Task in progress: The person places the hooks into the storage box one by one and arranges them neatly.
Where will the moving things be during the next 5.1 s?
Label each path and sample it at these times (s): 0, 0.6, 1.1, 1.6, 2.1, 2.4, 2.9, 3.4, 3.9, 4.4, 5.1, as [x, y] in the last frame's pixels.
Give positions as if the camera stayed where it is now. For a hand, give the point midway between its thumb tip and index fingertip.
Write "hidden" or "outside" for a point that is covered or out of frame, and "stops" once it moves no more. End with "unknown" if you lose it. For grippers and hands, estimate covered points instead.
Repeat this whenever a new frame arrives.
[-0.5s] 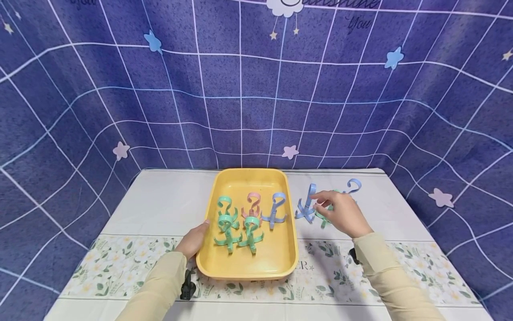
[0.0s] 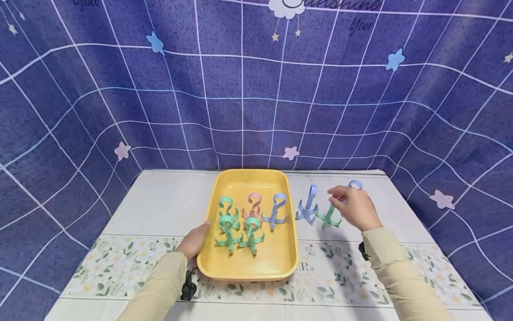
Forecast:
green plastic hook: [329, 213] [329, 213] [329, 211] [332, 217] [332, 219] [332, 219] [332, 220] [330, 215] [320, 211] [303, 212] [285, 220]
right hand: [324, 195] [336, 193] [336, 197] [333, 202] [332, 205] [334, 205] [336, 203] [333, 199] [323, 194] [306, 195] [286, 206]

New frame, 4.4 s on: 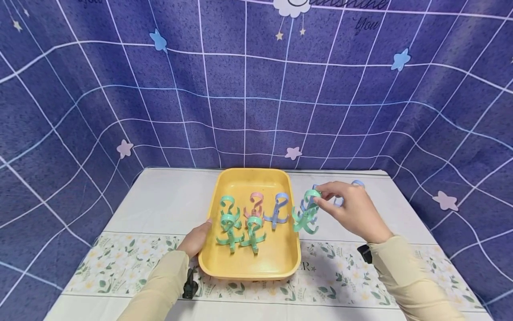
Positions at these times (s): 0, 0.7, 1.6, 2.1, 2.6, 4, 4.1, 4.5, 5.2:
green plastic hook: [307, 213] [289, 221] [280, 233] stops
right hand: [309, 196] [289, 206] [279, 221] [277, 223] [279, 222] [290, 218] [292, 216] [306, 211] [337, 205]

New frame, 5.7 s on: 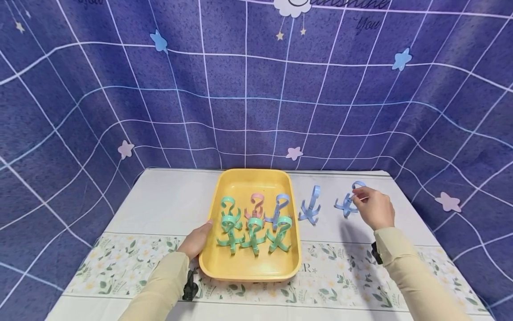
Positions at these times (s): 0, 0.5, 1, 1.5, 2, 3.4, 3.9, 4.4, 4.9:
blue plastic hook: [350, 200] [350, 200] [350, 200] [349, 201] [350, 201] [344, 207] [331, 197] [311, 193] [283, 207]
right hand: [349, 194] [357, 183] [355, 184] [355, 186] [354, 188] [349, 190] [338, 179] [321, 174] [295, 185]

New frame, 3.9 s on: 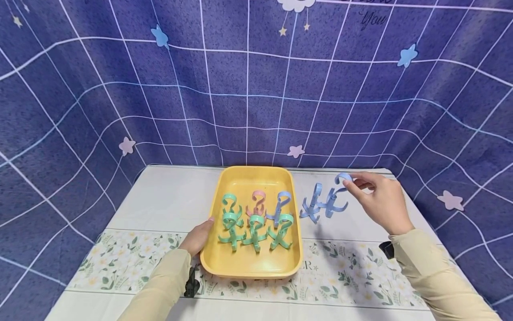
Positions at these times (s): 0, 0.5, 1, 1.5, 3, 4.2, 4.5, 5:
blue plastic hook: [334, 197] [315, 194] [287, 207] [268, 220] [247, 249] [244, 257] stops
right hand: [341, 178] [325, 173] [297, 185] [272, 199] [245, 234] [240, 247] [242, 249] [249, 240]

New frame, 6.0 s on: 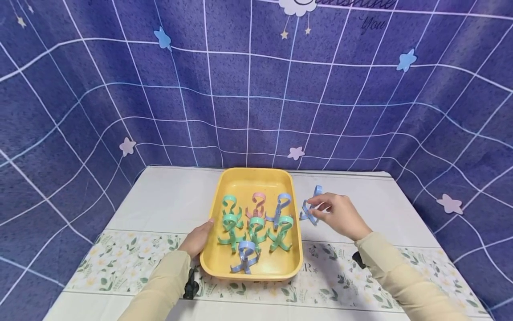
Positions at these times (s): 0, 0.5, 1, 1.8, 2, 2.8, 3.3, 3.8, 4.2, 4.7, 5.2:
blue plastic hook: [311, 207] [311, 207] [312, 205] [317, 209] [317, 208] [323, 214] [318, 218] [314, 214] [304, 218] [285, 231] [275, 245]
right hand: [304, 207] [315, 192] [315, 188] [316, 192] [319, 193] [325, 201] [320, 201] [319, 195] [309, 196] [287, 212] [274, 228]

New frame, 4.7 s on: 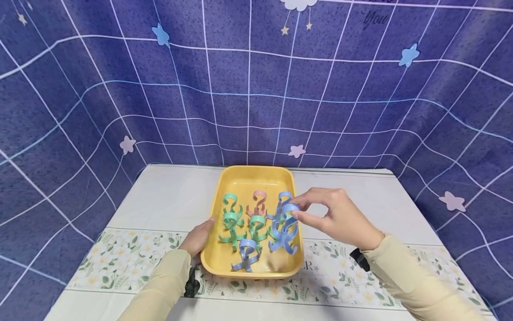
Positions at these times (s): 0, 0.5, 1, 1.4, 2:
blue plastic hook: [285, 231] [276, 244] [275, 253] stops
right hand: [287, 211] [274, 227] [273, 238] [271, 242] [273, 245]

